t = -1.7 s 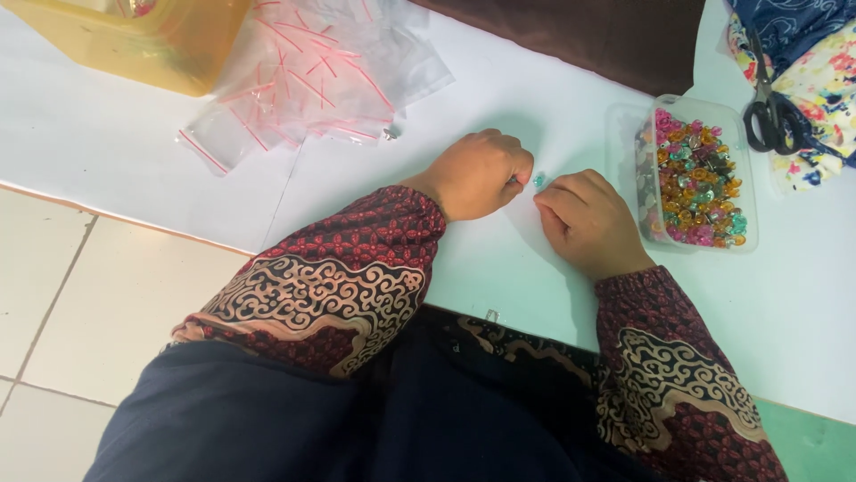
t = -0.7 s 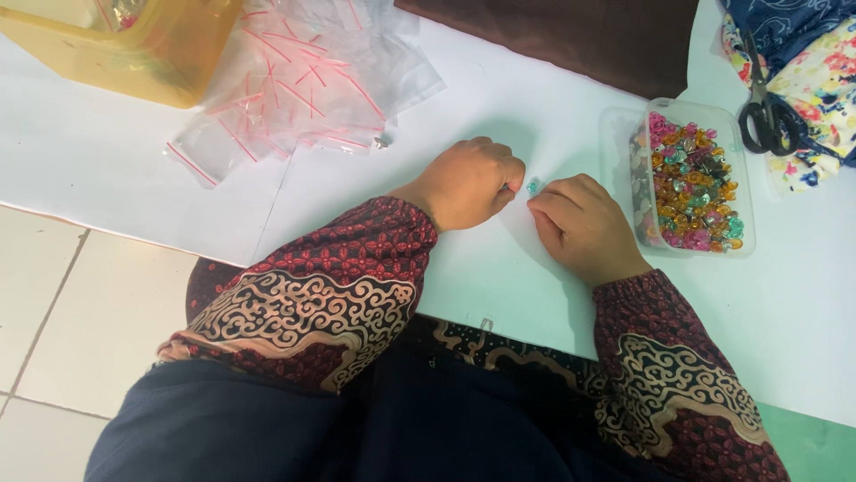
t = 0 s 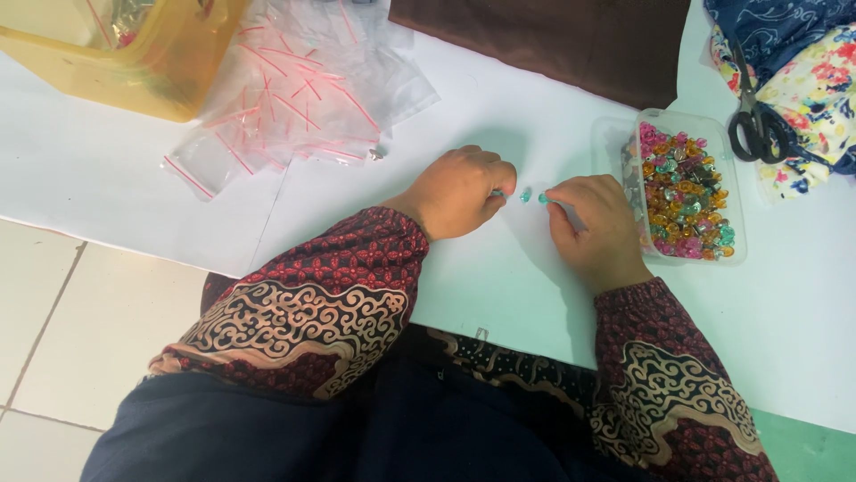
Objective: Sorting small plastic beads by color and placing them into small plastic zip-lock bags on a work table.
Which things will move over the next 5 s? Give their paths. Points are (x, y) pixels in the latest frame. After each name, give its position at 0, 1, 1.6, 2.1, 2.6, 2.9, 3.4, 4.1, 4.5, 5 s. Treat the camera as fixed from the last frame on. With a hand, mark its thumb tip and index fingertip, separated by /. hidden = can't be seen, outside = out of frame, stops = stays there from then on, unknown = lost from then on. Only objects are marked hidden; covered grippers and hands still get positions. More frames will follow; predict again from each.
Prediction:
bunch of teal plastic beads: (532, 195) (527, 211) (527, 211) (527, 211) (527, 211) (527, 211) (527, 211) (527, 211) (519, 204) (514, 196)
left hand: (498, 197)/(498, 196) (514, 174)/(528, 182) (526, 181)/(540, 183) (526, 188)/(540, 189) (561, 179)/(567, 182) (677, 162)/(674, 163) (672, 157)/(670, 158) (497, 176)/(497, 168) (491, 189)/(494, 184) (485, 193)/(492, 182)
right hand: (553, 200)/(547, 196) (625, 183)/(617, 176) (695, 209)/(682, 190) (722, 176)/(709, 158) (697, 189)/(687, 183) (690, 193)/(682, 182) (696, 190)/(687, 178) (541, 170)/(526, 164) (542, 196)/(532, 186) (536, 207)/(529, 196)

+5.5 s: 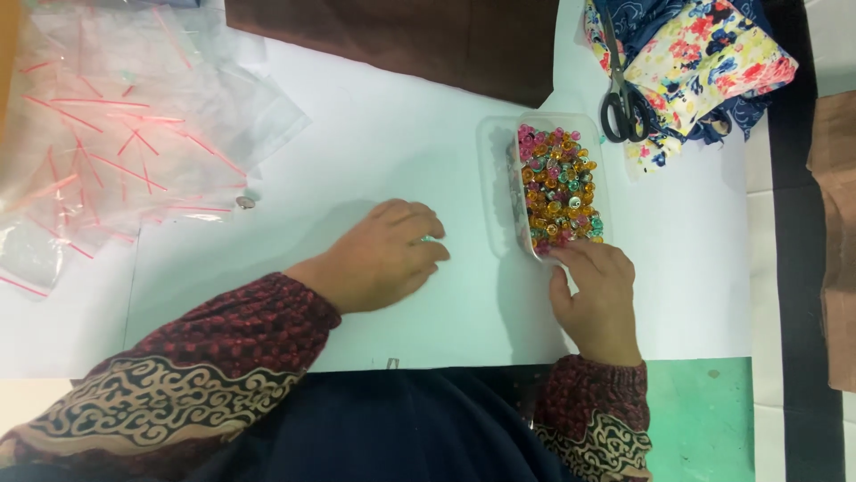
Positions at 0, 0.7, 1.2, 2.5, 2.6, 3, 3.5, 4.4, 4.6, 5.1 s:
clear plastic tub of mixed beads: (562, 189) (555, 233) stops
left hand: (435, 264)/(438, 253) (471, 311)/(478, 306) (467, 323)/(503, 296) (466, 322)/(495, 297) (467, 323)/(494, 297) (467, 323)/(493, 298) (467, 322)/(493, 299) (400, 235)/(402, 221) (408, 243)/(409, 231) (534, 296)/(546, 234)
right hand: (561, 264)/(555, 253) (563, 241)/(533, 236) (556, 296)/(528, 301) (548, 259)/(548, 251) (556, 260)/(556, 253) (552, 276)/(537, 269) (535, 268)/(538, 256) (413, 250)/(405, 249) (429, 257)/(413, 248) (602, 242)/(595, 230)

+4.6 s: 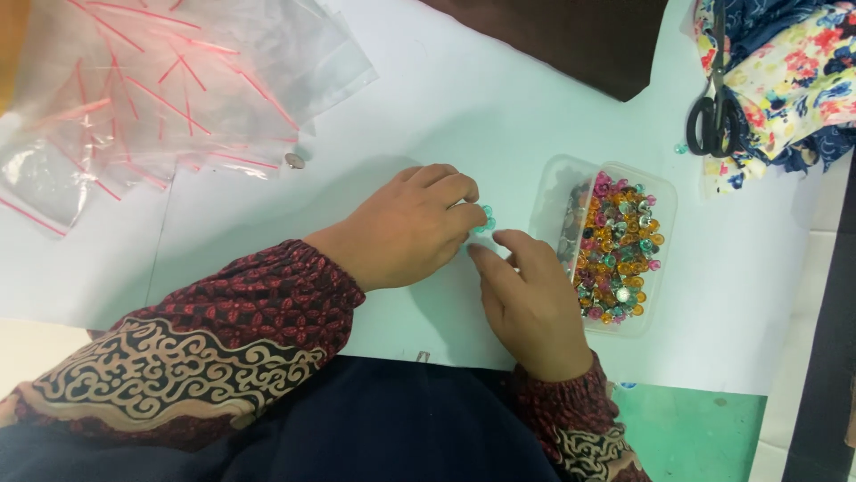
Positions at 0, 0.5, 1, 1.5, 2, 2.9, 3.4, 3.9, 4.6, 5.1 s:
bunch of teal plastic beads: (484, 221) (484, 221) (484, 221) (484, 221) (484, 221) (484, 221) (484, 221) (484, 221) (468, 223) (463, 222)
left hand: (464, 233)/(467, 219) (592, 316)/(627, 253) (565, 321)/(605, 254) (556, 312)/(579, 289) (570, 313)/(593, 300) (558, 341)/(559, 336) (459, 288)/(452, 276) (434, 243)/(429, 221) (429, 238)/(429, 215) (437, 252)/(444, 204)
right hand: (491, 256)/(476, 244) (676, 269)/(675, 255) (639, 264)/(630, 253) (622, 273)/(624, 262) (579, 315)/(599, 298) (586, 291)/(591, 278) (473, 308)/(482, 299) (460, 246)/(463, 235) (510, 237)/(504, 228) (502, 237)/(507, 218)

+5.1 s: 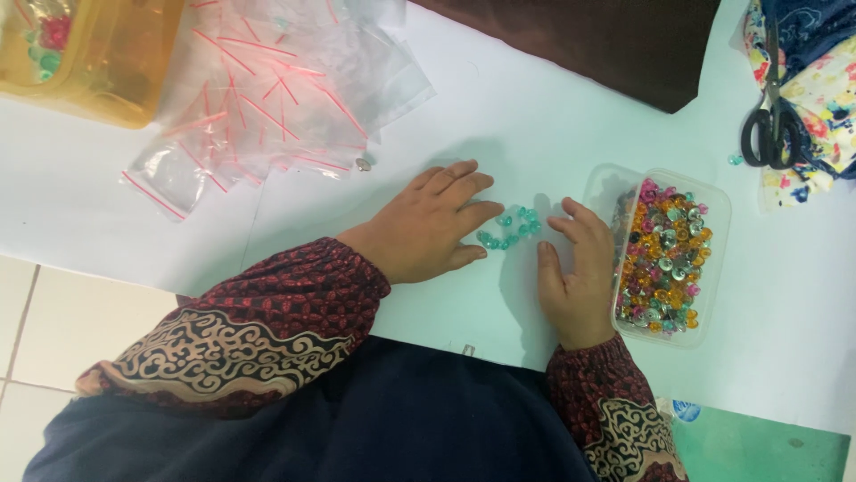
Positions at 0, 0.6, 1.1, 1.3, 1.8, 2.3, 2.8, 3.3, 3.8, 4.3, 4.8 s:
small clear zip-lock bag with red seal: hidden hidden hidden hidden hidden (286, 15) (529, 135) (530, 119) (521, 120) (530, 136) (516, 142)
left hand: (483, 252)/(491, 208) (478, 208)/(480, 182) (372, 67)/(362, 49) (299, 43)/(313, 17) (280, 23)/(282, 29) (299, 0)/outside (526, 110)/(526, 105) (528, 120)/(512, 121) (515, 125)/(510, 138) (516, 136)/(512, 142) (505, 158)/(507, 140)
right hand: (546, 239)/(550, 220) (551, 214)/(560, 181) (544, 125)/(543, 107) (557, 125)/(557, 107) (554, 126)/(551, 112) (553, 120)/(548, 108) (531, 156)/(547, 107) (553, 146)/(570, 119) (543, 147)/(546, 137) (529, 150)/(531, 142) (521, 160)/(520, 142)

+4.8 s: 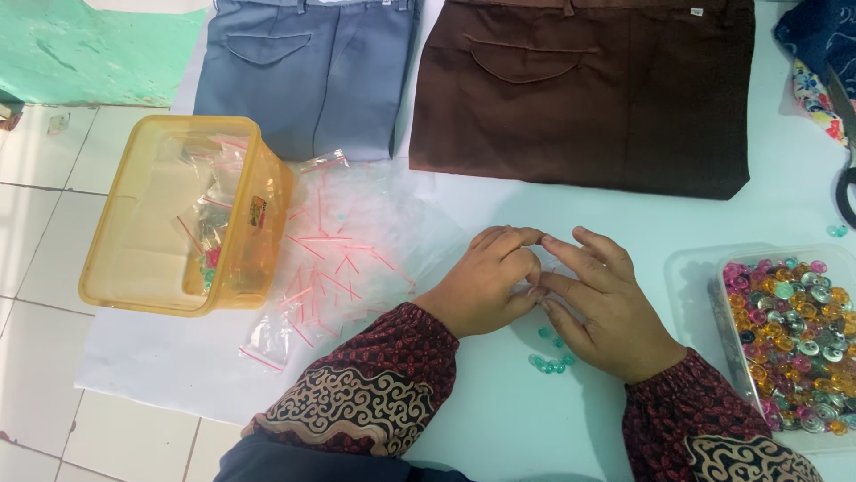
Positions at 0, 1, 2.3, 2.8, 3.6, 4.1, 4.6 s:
small clear zip-lock bag with red seal: (538, 278) (505, 295) (481, 216) (507, 249) (544, 301) (525, 258) (521, 265)
left hand: (535, 290)/(529, 278) (505, 325)/(541, 280) (482, 229)/(489, 192) (520, 272)/(523, 223) (552, 343)/(570, 278) (537, 282)/(541, 232) (538, 296)/(540, 238)
right hand: (544, 297)/(539, 280) (540, 368)/(524, 300) (567, 340)/(558, 313) (566, 329)/(563, 329) (586, 321)/(590, 306) (588, 364)/(571, 337) (583, 306)/(575, 289)

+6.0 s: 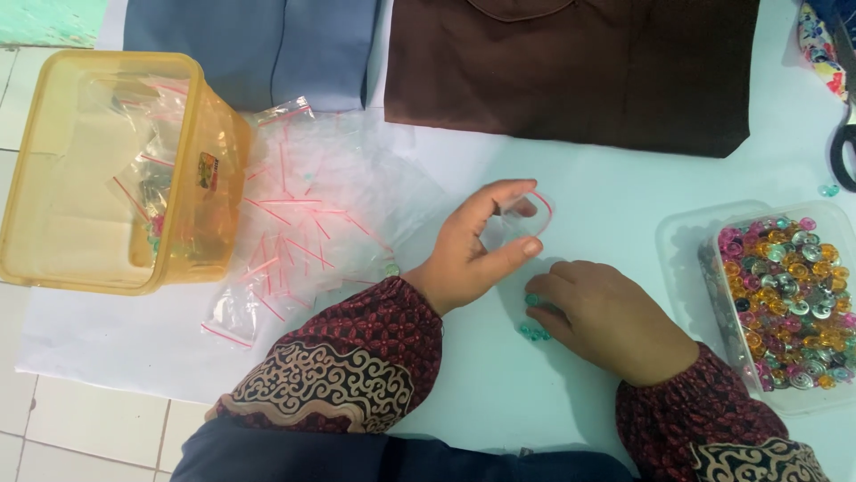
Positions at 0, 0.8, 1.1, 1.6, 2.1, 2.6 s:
small clear zip-lock bag with red seal: (519, 220) (547, 262) (547, 276) (479, 178) (510, 214) (529, 237)
left hand: (537, 243)/(528, 182) (564, 295)/(568, 227) (564, 319)/(580, 248) (487, 191)/(478, 149) (527, 235)/(523, 182) (545, 265)/(546, 203)
right hand: (540, 311)/(534, 295) (579, 288)/(596, 275) (570, 289)/(580, 269) (551, 310)/(552, 280) (546, 335)/(546, 340) (569, 290)/(563, 285)

